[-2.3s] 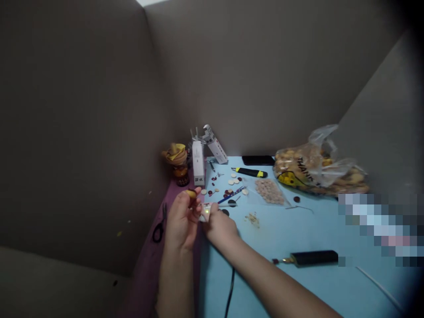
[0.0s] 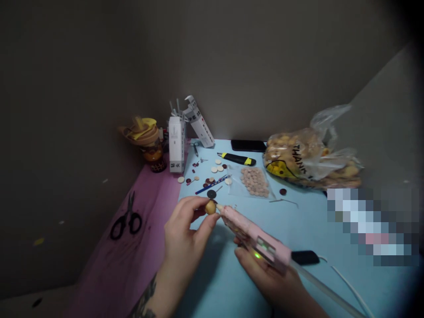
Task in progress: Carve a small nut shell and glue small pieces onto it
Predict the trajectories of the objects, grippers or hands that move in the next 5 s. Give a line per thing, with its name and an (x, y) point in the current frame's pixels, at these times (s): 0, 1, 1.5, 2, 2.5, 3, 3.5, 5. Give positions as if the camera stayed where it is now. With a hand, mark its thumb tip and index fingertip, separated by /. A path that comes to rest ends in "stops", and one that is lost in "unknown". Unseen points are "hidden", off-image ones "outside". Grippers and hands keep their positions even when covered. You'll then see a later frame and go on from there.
small tan nut shell with dark cap: (211, 208) (208, 206) (208, 205) (206, 206) (205, 204) stops
pink hot glue gun: (255, 239) (255, 239) (254, 240) (254, 241) (251, 243) (249, 244) stops
left hand: (213, 213)/(210, 204) (212, 210)/(206, 202) (212, 208)/(204, 203) (211, 206)/(204, 204) (207, 203)/(201, 202) (206, 201)/(202, 203) (205, 201)/(201, 204) (204, 204)/(198, 203)
right hand: (240, 245)/(230, 235) (239, 246)/(230, 240) (235, 248)/(225, 234) (236, 248)/(225, 226) (234, 248)/(225, 226) (233, 248)/(223, 227) (232, 248)/(223, 224) (231, 248)/(224, 222)

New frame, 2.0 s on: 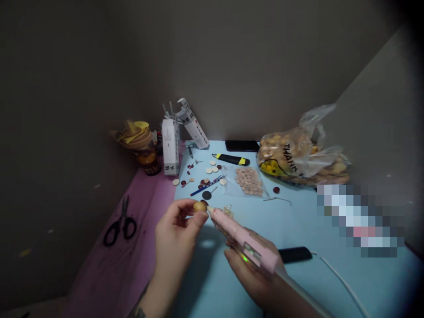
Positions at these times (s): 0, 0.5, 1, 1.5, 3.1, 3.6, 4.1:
small tan nut shell with dark cap: (199, 208) (198, 206) (198, 206) (198, 206) (195, 206) (214, 216) (221, 221)
pink hot glue gun: (244, 241) (241, 243) (240, 244) (240, 245) (239, 244) (277, 236) (280, 247)
left hand: (204, 208)/(197, 206) (200, 205)/(195, 204) (199, 203)/(195, 206) (197, 203)/(194, 206) (196, 206)/(191, 205) (209, 208)/(212, 211) (220, 217)/(218, 218)
right hand: (229, 249)/(219, 227) (228, 249)/(219, 227) (227, 249)/(217, 229) (226, 249)/(217, 226) (225, 249)/(217, 224) (243, 239)/(248, 204) (244, 249)/(246, 209)

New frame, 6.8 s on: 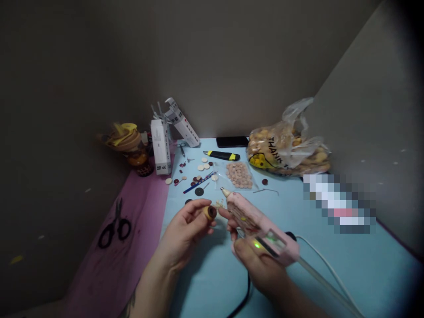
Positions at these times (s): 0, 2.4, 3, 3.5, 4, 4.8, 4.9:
pink hot glue gun: (260, 229) hidden (253, 219) (249, 216) (249, 216) (241, 220) (241, 220)
left hand: (211, 213)/(210, 204) (214, 222)/(214, 212) (210, 210)/(211, 205) (216, 217)/(211, 205) (216, 214)/(212, 209) (216, 211)/(212, 213) (216, 212)/(212, 214)

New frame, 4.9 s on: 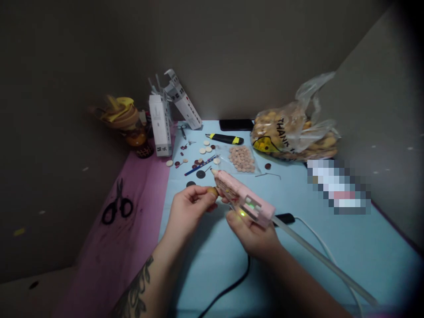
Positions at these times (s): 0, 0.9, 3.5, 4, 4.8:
small tan nut shell with dark cap: (213, 192) (199, 186) (197, 185) stops
pink hot glue gun: (244, 200) (250, 212) hidden (245, 201) (255, 199)
left hand: (219, 191)/(214, 194) (203, 193)/(198, 179) (198, 191)/(195, 180) (196, 189)/(193, 179) (194, 182)/(199, 184)
right hand: (225, 211)/(218, 192) (230, 222)/(222, 189) unknown

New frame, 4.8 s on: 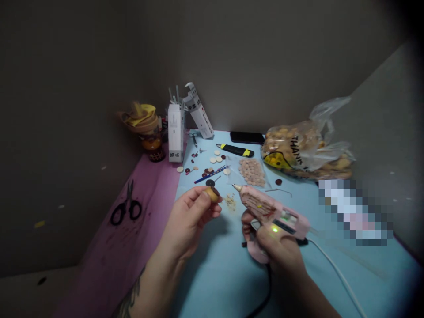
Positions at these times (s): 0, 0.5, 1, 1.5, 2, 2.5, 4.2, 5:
small tan nut shell with dark cap: (213, 194) (238, 215) (236, 213) (237, 213) (237, 214) (237, 213) (234, 208) (214, 197)
pink hot glue gun: (272, 215) (283, 221) (272, 226) (276, 226) (277, 225) (278, 225) (281, 224) (263, 233)
left hand: (213, 191)/(215, 194) (242, 206)/(242, 220) (250, 211)/(247, 221) (250, 212)/(246, 224) (249, 212)/(245, 224) (247, 211)/(245, 224) (244, 209)/(239, 213) (219, 201)/(216, 195)
right hand: (253, 223)/(247, 198) (245, 215)/(255, 191) (241, 216)/(240, 205) (249, 215)/(248, 196) (250, 217)/(251, 194) (250, 216)/(249, 196) (248, 217)/(253, 193) (239, 231)/(231, 212)

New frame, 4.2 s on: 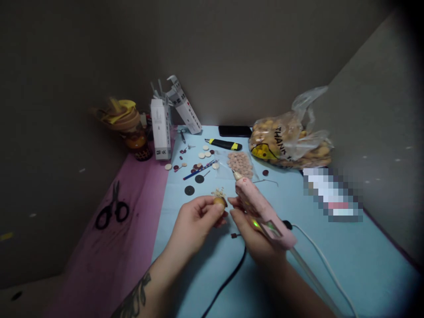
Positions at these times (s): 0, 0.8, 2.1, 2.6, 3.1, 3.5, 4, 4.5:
small tan nut shell with dark cap: (219, 202) (199, 192) (197, 193) (196, 193) (199, 195) stops
pink hot glue gun: (264, 214) (246, 224) (247, 222) (252, 224) stops
left hand: (228, 202)/(225, 206) (203, 196)/(200, 191) (201, 201)/(195, 186) (199, 200)/(194, 184) (201, 206)/(197, 184) (202, 201)/(196, 186) (204, 204)/(199, 187) (204, 204)/(199, 186)
right hand: (234, 209)/(237, 186) (225, 224)/(216, 206) (226, 224)/(212, 201) (225, 226)/(220, 203) stops

